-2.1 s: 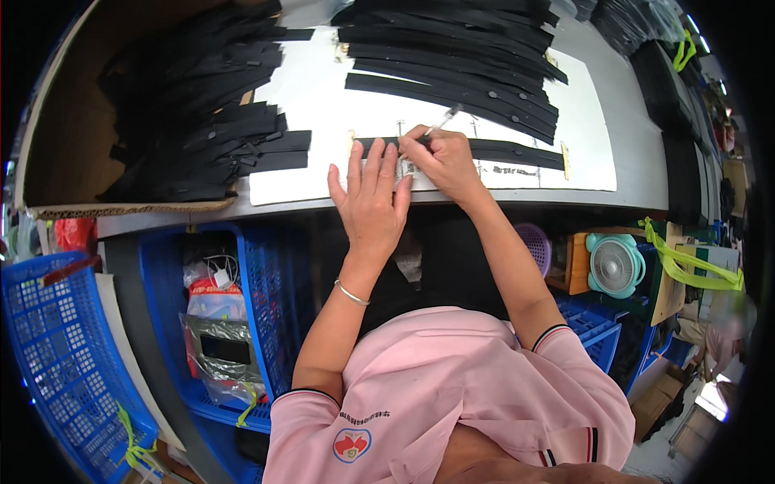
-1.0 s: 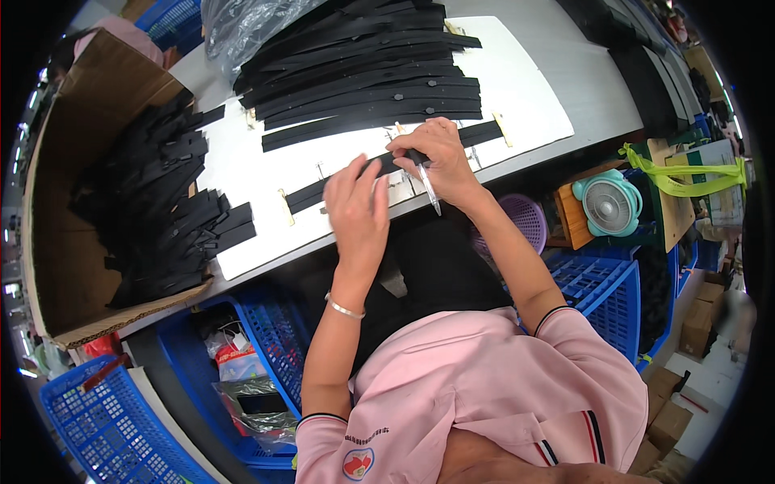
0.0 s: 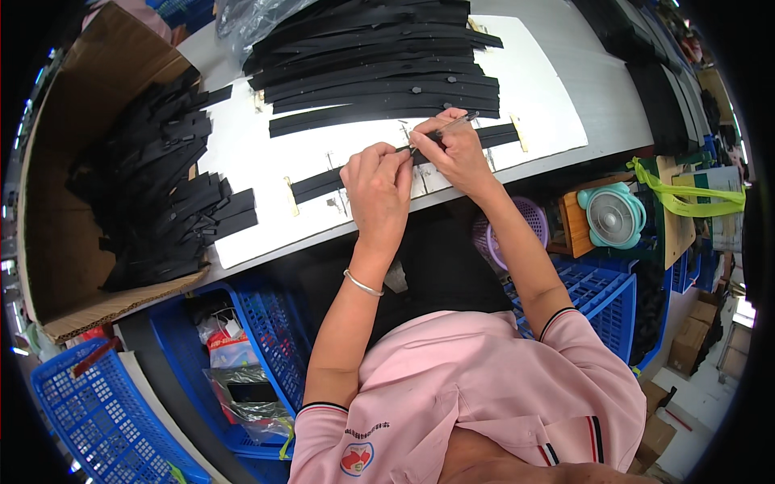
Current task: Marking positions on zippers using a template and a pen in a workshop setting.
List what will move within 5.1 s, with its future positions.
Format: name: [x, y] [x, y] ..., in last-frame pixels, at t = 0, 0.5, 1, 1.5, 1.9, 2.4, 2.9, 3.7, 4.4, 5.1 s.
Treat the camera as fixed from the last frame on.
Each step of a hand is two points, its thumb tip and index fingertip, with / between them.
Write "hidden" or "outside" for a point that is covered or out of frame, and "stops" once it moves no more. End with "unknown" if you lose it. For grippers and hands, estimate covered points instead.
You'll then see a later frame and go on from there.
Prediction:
ballpoint pen: [443, 128] [445, 132] [522, 114] [508, 119] [502, 123] [510, 122] [523, 124] [529, 118] [523, 113] [523, 113]
black zipper: [408, 156] [407, 156] [410, 152] [398, 159] [396, 160] [396, 159] [383, 145] [362, 67] [370, 73] [370, 73]
pile of black zippers: [373, 58] [373, 58] [373, 58] [373, 58] [373, 58] [373, 58] [373, 58] [354, 24] [360, 34] [360, 34]
left hand: [408, 162]/[405, 156] [407, 162]/[404, 156] [404, 162]/[401, 158] [469, 149]/[469, 138] [466, 148]/[467, 139] [467, 148]/[467, 140] [454, 136]/[450, 89] [428, 61]/[414, 20] [223, 184]/[196, 186] [213, 194]/[209, 186]
right hand: [415, 142]/[417, 143] [416, 148]/[420, 156] [493, 113]/[486, 122] [483, 118]/[479, 128] [478, 121]/[480, 128] [485, 127]/[481, 136] [491, 127]/[487, 137] [495, 120]/[491, 130] [495, 114]/[489, 122] [494, 111]/[487, 120]

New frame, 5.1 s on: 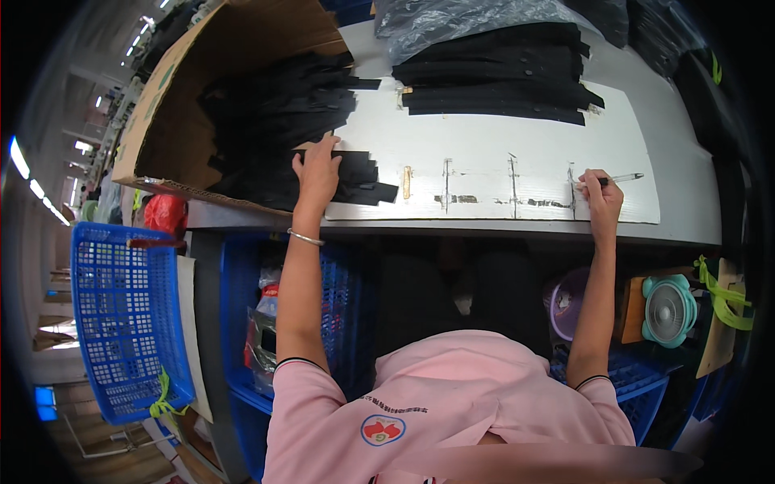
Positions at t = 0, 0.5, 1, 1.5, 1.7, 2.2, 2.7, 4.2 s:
ballpoint pen: [612, 179] [616, 184] [557, 229] [585, 246] [593, 252] [594, 219] [496, 176] [557, 175]
black zipper: [317, 162] [383, 154] [468, 167] [493, 187] [504, 190] stops
left hand: [338, 160]/[337, 152] [406, 149]/[405, 150] [534, 185]/[542, 177] [467, 214]/[458, 178] [453, 221]/[441, 185] [454, 221]/[439, 185] [459, 220]/[440, 185] [452, 220]/[436, 186]
right hand: [588, 172]/[581, 178] [591, 170]/[585, 169] [559, 195]/[562, 181] [578, 217]/[585, 199] [585, 221]/[593, 204] [563, 191]/[559, 175] [464, 177]/[463, 178] [529, 172]/[526, 181]

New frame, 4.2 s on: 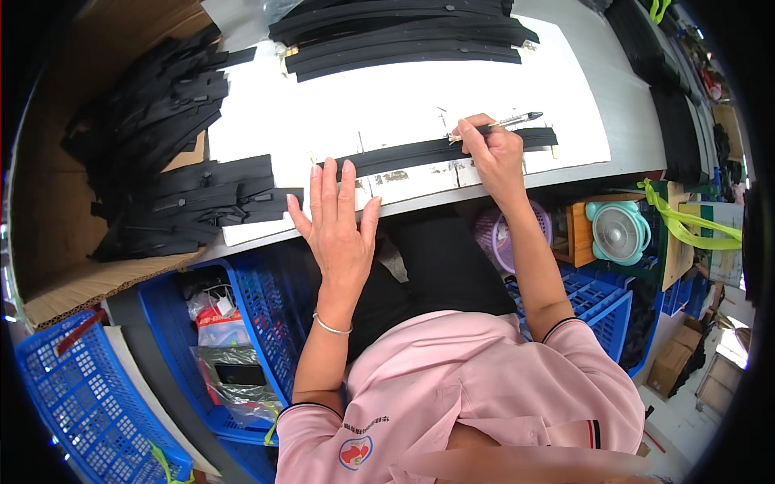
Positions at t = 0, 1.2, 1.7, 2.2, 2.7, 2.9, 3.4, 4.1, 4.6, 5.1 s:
ballpoint pen: [496, 125] [483, 130] [548, 123] [533, 124] [533, 124] [527, 122] [562, 127] [558, 118] [557, 123] [519, 187]
black zipper: [438, 150] [438, 150] [439, 150] [429, 151] [430, 149] [426, 148] [425, 101] stops
black zipper: hidden hidden hidden hidden hidden hidden hidden [212, 179] [209, 179] [396, 160]
left hand: [376, 201]/[347, 166] [430, 163]/[429, 156] [427, 162]/[426, 153] [496, 151]/[496, 140] [496, 149]/[497, 141] [494, 147]/[492, 138] [470, 128]/[459, 96] [264, 164]/[255, 143] [262, 154]/[258, 144] [479, 147]/[481, 130]
right hand: [462, 126]/[458, 136] [455, 145]/[456, 156] [523, 120]/[515, 130] [513, 120]/[508, 129] [512, 127]/[509, 137] [507, 129]/[506, 137] [536, 119]/[525, 126] [531, 111]/[521, 118] [530, 116]/[521, 121] [505, 151]/[514, 132]

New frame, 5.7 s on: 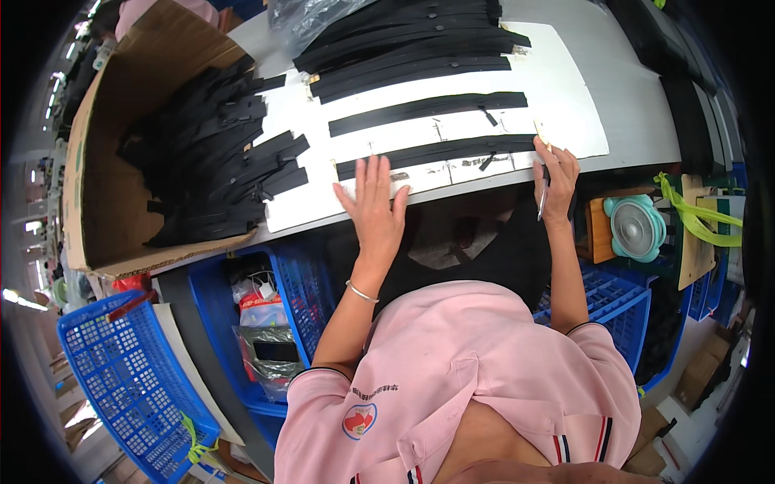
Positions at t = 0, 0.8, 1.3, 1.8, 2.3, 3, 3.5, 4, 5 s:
ballpoint pen: [544, 191] [427, 142] [412, 145] [408, 147] [487, 130] [478, 136] [471, 134] [541, 127] [528, 130]
left hand: [405, 190]/[383, 160] [402, 195]/[372, 167] [402, 194]/[374, 167] [403, 195]/[374, 168] [399, 196]/[371, 169] [448, 190]/[435, 159] [447, 188]/[434, 159] [441, 189]/[431, 160] [493, 154]/[494, 145]
right hand: [535, 161]/[537, 141] [391, 150]/[389, 150] [385, 152]/[388, 151] [386, 160]/[395, 167] [454, 131]/[453, 142] [448, 135]/[450, 142] [448, 144]/[451, 152] [516, 123]/[511, 131] [508, 130]/[506, 138]

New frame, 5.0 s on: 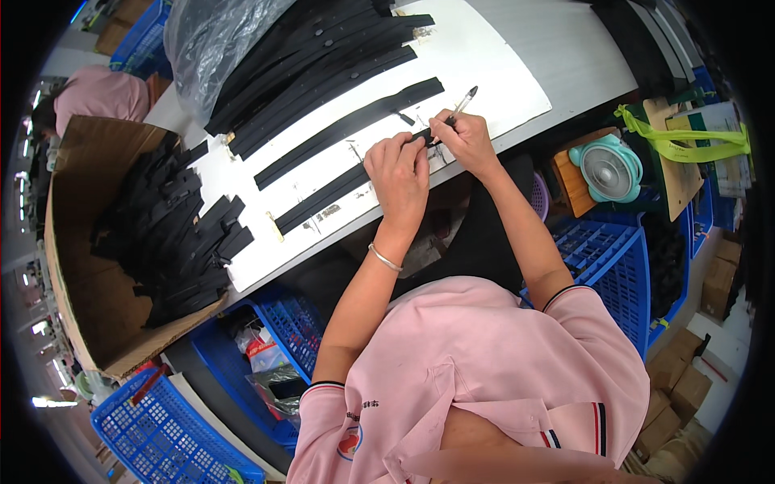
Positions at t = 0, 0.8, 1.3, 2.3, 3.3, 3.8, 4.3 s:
ballpoint pen: [454, 115] [481, 110] [480, 107] [450, 189] [354, 163] [340, 169] [335, 178]
black zipper: [346, 126] [327, 114] [328, 101] stops
black zipper: [364, 174] [337, 124] [344, 121] stops
black zipper: hidden hidden [207, 262] [338, 189] [367, 169] stops
left hand: [423, 153]/[420, 144] [399, 120]/[380, 94] [230, 237]/[219, 224] [376, 202]/[344, 173] [337, 225]/[298, 208] stops
right hand: [431, 122]/[434, 131] [451, 113]/[447, 125] [449, 110]/[445, 119] [432, 162]/[426, 139] [325, 181]/[321, 178] [317, 186]/[320, 182] [315, 197]/[326, 199]

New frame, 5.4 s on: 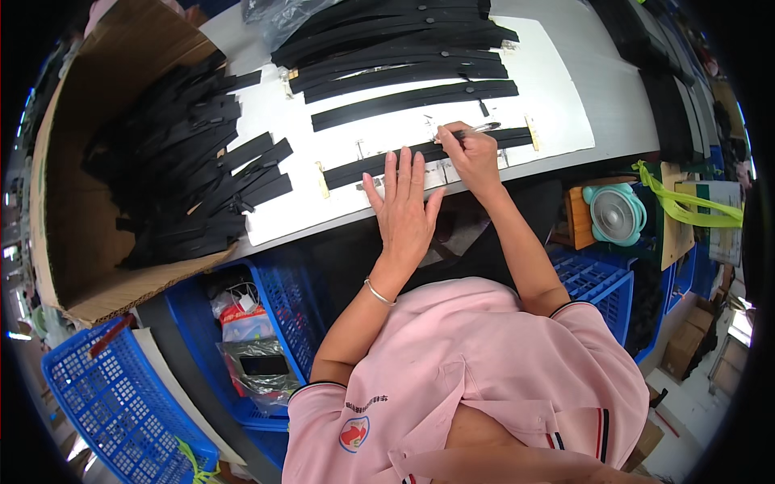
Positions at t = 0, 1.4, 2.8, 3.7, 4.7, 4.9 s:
ballpoint pen: [467, 131] [521, 122] [535, 124] [530, 117] [511, 200] [524, 199]
black zipper: [427, 151] [428, 152] [424, 113] stops
black zipper: hidden hidden hidden [211, 207] [418, 148] [425, 149]
left hand: [440, 194]/[419, 155] [474, 162]/[470, 142] [455, 139]/[445, 107] [267, 189]/[262, 179] [428, 167]/[425, 142] [410, 182]/[401, 155]
right hand: [440, 130]/[440, 137] [501, 118]/[495, 126] [508, 122]/[502, 127] [504, 113]/[498, 120] [497, 166]/[508, 146] [507, 166]/[520, 144]

